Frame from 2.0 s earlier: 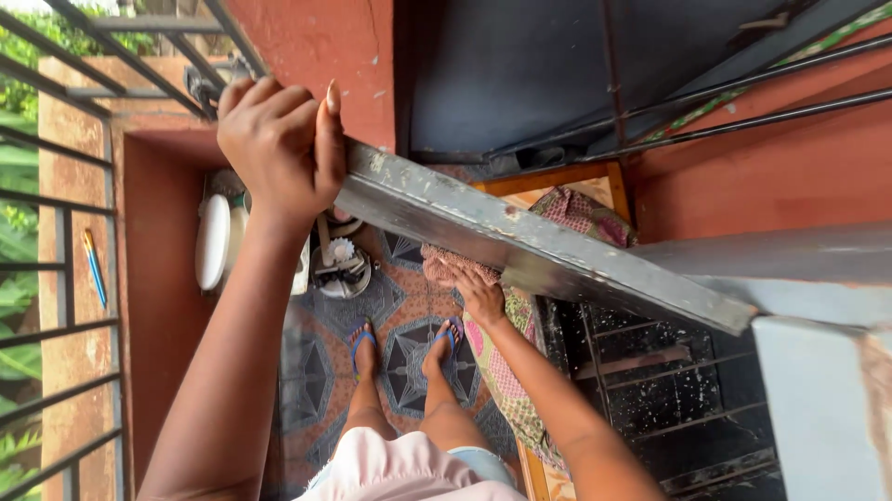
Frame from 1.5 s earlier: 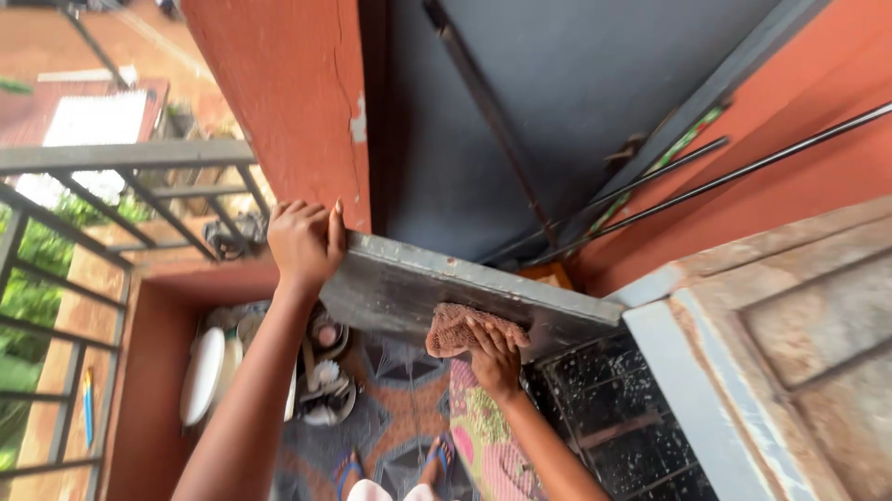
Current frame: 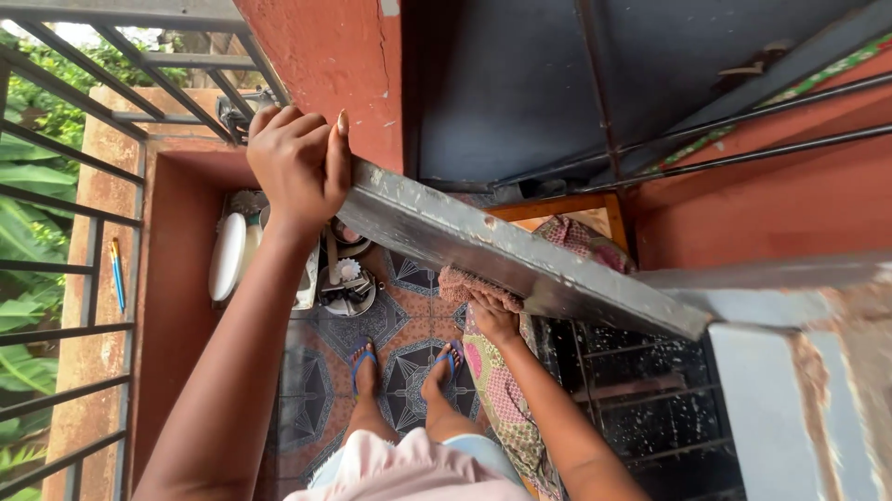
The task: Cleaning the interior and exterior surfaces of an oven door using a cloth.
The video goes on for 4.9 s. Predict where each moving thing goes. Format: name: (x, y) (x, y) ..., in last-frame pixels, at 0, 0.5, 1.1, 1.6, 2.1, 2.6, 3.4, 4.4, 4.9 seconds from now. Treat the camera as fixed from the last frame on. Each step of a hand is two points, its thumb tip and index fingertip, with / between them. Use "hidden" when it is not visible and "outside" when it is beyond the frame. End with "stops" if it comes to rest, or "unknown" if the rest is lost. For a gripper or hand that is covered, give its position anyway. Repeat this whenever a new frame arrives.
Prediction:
pinkish-brown cloth: (474, 289) (472, 287) (492, 279) (546, 275) (549, 270) (480, 235) (613, 294) (483, 248) (502, 253)
left hand: (339, 119)/(330, 149) (346, 107)/(338, 144) (353, 123)/(347, 146) (343, 129)/(337, 150) (344, 125)/(339, 150) (335, 122)/(329, 149) (326, 132)/(326, 158) (340, 141)/(343, 158) (322, 130)/(322, 145)
right hand: (474, 304)/(471, 298) (478, 307)/(471, 299) (502, 303)/(495, 292) (544, 308)/(529, 294) (531, 308)/(536, 275) (452, 256)/(457, 235) (618, 312)/(623, 297) (473, 255)/(478, 242) (496, 279)/(491, 272)

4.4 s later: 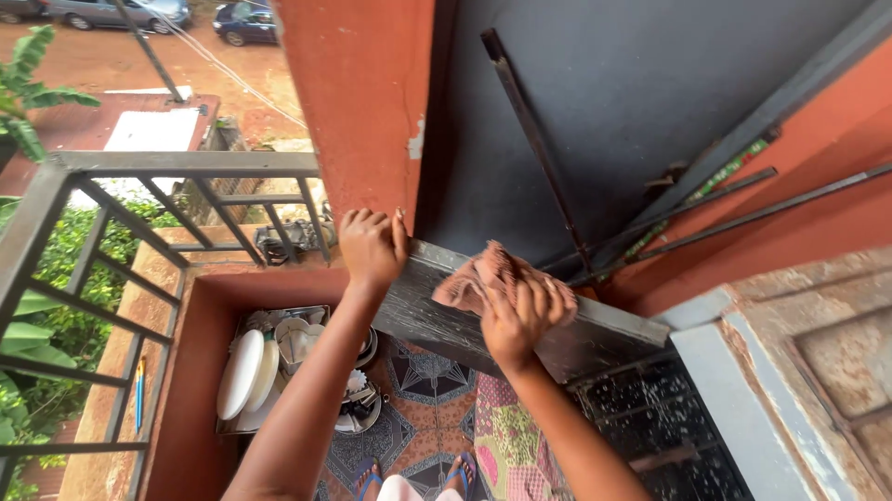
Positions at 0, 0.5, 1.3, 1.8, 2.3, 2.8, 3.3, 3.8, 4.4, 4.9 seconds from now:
pinkish-brown cloth: (495, 283) (508, 289) (587, 323) (518, 294) (473, 275) (553, 305) (584, 328) (571, 316) (467, 277) (523, 294)
left hand: (395, 213)/(394, 227) (385, 206)/(381, 218) (385, 210)/(381, 227) (398, 215)/(395, 236) (399, 213)/(396, 232) (391, 204)/(386, 220) (368, 211)/(362, 235) (392, 218)/(391, 232) (402, 219)/(398, 236) (382, 213)/(376, 219)
right hand: (488, 289)/(491, 278) (506, 308)/(502, 304) (584, 334)/(582, 332) (504, 304)/(508, 300) (462, 290)/(464, 281) (541, 325)/(539, 319) (575, 346)/(578, 345) (555, 323)/(563, 314) (451, 285)/(445, 274) (513, 310)/(517, 303)

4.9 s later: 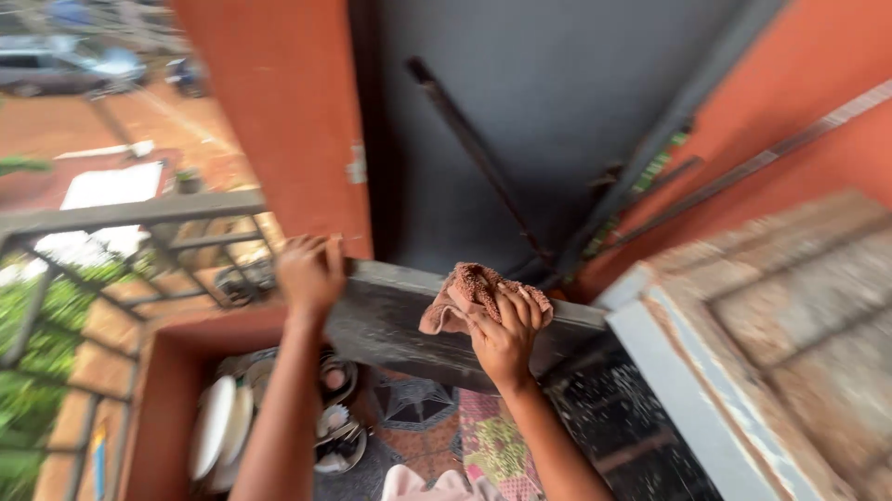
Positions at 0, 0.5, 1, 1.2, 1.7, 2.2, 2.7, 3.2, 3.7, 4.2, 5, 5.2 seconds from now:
pinkish-brown cloth: (477, 296) (525, 316) (529, 314) (522, 313) (421, 288) (451, 294) (526, 315) (523, 306) (444, 288) (418, 284) (528, 310) (529, 314)
left hand: (334, 239)/(331, 246) (315, 235)/(314, 263) (328, 243)/(328, 256) (337, 240)/(338, 255) (337, 239)/(338, 258) (319, 236)/(320, 248) (313, 233)/(312, 264) (327, 237)/(327, 249) (341, 237)/(343, 252) (341, 239)/(339, 247) (313, 229)/(313, 254) (316, 235)/(317, 252)
right hand: (470, 313)/(471, 305) (525, 328)/(529, 320) (514, 328)/(523, 314) (507, 316)/(516, 304) (403, 301)/(406, 287) (440, 310)/(433, 302) (523, 329)/(526, 324) (499, 311)/(514, 302) (423, 297)/(433, 281) (406, 298)/(416, 287) (524, 327)/(527, 321) (521, 326)/(524, 322)

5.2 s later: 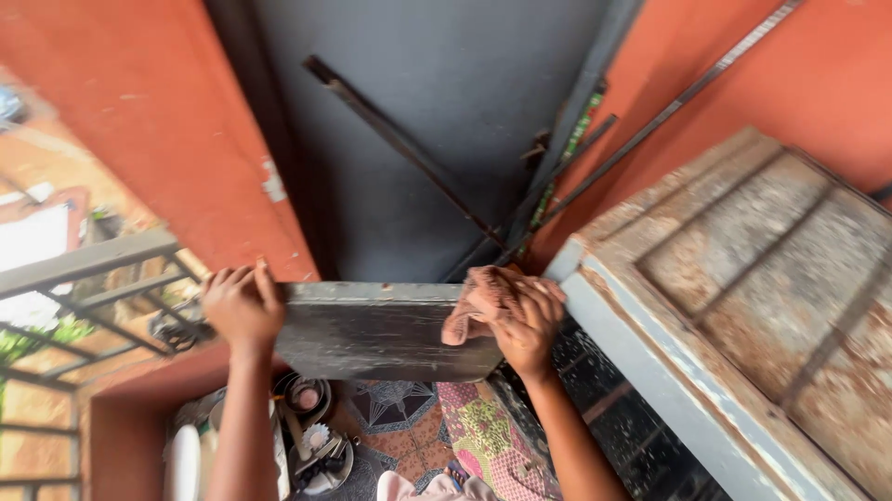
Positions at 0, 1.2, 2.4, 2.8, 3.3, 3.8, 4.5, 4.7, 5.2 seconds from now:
pinkish-brown cloth: (492, 301) (377, 292) (496, 301) (479, 296) (379, 295) (390, 295) (494, 289) (493, 294) (423, 295)
left hand: (258, 262)/(263, 278) (282, 261)/(285, 273) (265, 253)/(270, 265) (271, 261)/(274, 278) (274, 262)/(278, 281) (262, 266)/(265, 279) stops
right hand: (486, 314)/(488, 310) (359, 308)/(363, 301) (494, 321)/(499, 324) (466, 306)/(473, 302) (359, 308)/(364, 303) (380, 315)/(377, 307) (488, 305)/(487, 302) (476, 306)/(486, 297) (407, 309)/(416, 308)

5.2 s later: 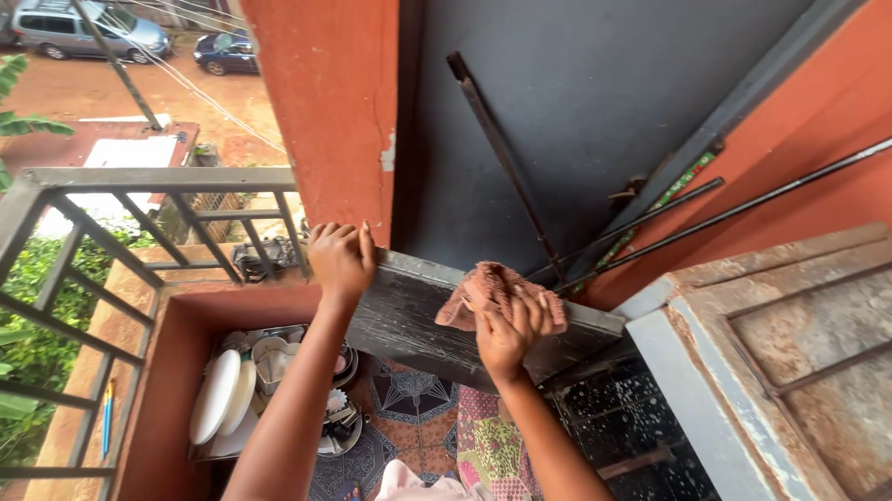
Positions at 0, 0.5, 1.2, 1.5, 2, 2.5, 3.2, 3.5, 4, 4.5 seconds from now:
pinkish-brown cloth: (495, 296) (432, 275) (516, 299) (568, 319) (539, 308) (440, 272) (465, 279) (522, 303) (567, 316) (527, 305)
right hand: (476, 305)/(485, 307) (410, 282)/(417, 279) (501, 308)/(512, 300) (559, 334)/(562, 344) (527, 304)/(540, 291) (418, 275)/(421, 263) (451, 294)/(452, 286) (508, 313)/(509, 303) (549, 321)/(560, 310) (512, 298)/(519, 290)

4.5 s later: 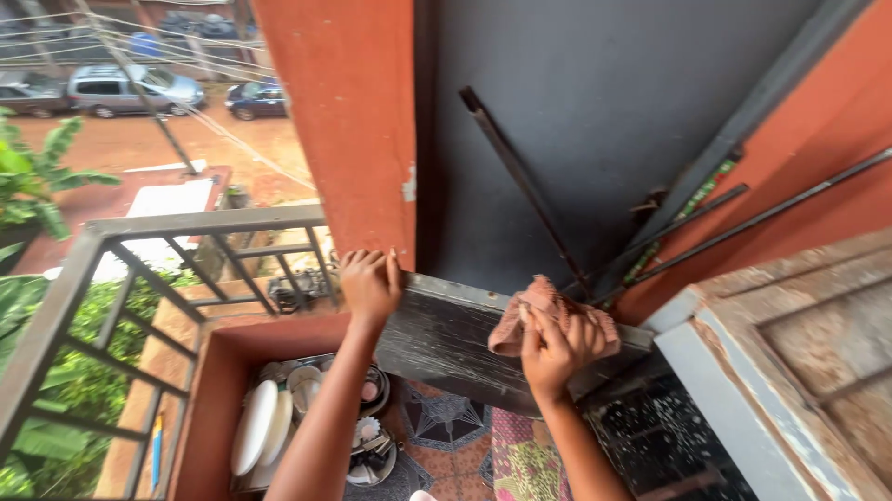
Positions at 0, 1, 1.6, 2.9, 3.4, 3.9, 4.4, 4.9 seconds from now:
pinkish-brown cloth: (546, 320) (444, 291) (554, 324) (623, 350) (609, 290) (580, 292) (581, 332) (557, 321)
left hand: (390, 253)/(389, 261) (380, 247)/(377, 252) (373, 239)/(371, 257) (381, 237)/(377, 258) (383, 239)/(379, 263) (386, 241)/(384, 259) (395, 245)/(392, 246) (397, 245)/(386, 252)
right hand: (531, 314)/(537, 306) (430, 307)/(434, 304) (544, 335)/(543, 324) (649, 347)/(676, 322) (592, 295)/(609, 305) (568, 304)/(575, 301) (587, 339)/(600, 325) (554, 324)/(557, 325)

